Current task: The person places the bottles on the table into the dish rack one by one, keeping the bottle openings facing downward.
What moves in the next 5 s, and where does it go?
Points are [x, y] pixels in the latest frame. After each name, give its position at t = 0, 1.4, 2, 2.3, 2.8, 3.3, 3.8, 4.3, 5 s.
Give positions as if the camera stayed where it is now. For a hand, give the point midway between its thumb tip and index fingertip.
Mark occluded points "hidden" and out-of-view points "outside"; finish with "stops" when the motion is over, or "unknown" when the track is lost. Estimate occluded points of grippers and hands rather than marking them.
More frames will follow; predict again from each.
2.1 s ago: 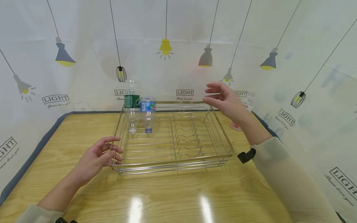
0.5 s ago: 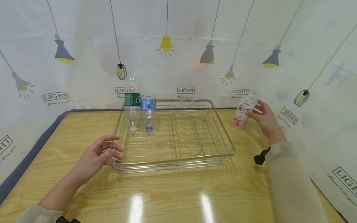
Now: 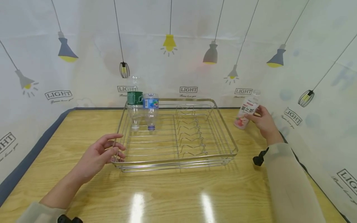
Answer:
pink and white peach tea bottle: [248, 110] [238, 91] [205, 103] [193, 110] [184, 124] [182, 130] [178, 127] [174, 125] [175, 125]
left hand: [125, 140] [115, 127] [139, 119] [152, 118] [169, 120] [171, 122] [164, 123] [158, 126] [158, 126]
right hand: [247, 109] [236, 92] [206, 103] [195, 109] [185, 119] [183, 125] [187, 123] [193, 123] [195, 122]

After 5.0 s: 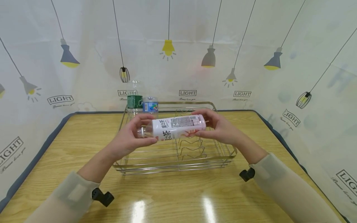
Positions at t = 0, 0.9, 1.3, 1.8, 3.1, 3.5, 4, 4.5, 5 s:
pink and white peach tea bottle: [173, 127] [175, 128] [172, 126] [167, 118] [170, 120] [172, 118] [178, 107] [177, 96] [171, 90]
left hand: [157, 128] [168, 131] [165, 129] [162, 121] [166, 123] [162, 124] [135, 131] [119, 137] [123, 145]
right hand: [193, 124] [188, 118] [188, 113] [186, 115] [176, 114] [178, 111] [184, 103] [182, 93] [176, 87]

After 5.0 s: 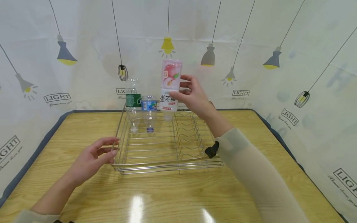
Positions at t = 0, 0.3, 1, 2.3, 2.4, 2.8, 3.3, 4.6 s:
pink and white peach tea bottle: [170, 89] [167, 85] [154, 85] [166, 96] [166, 98] [165, 102] stops
right hand: [176, 86] [173, 83] [160, 82] [170, 92] [170, 93] [169, 97] stops

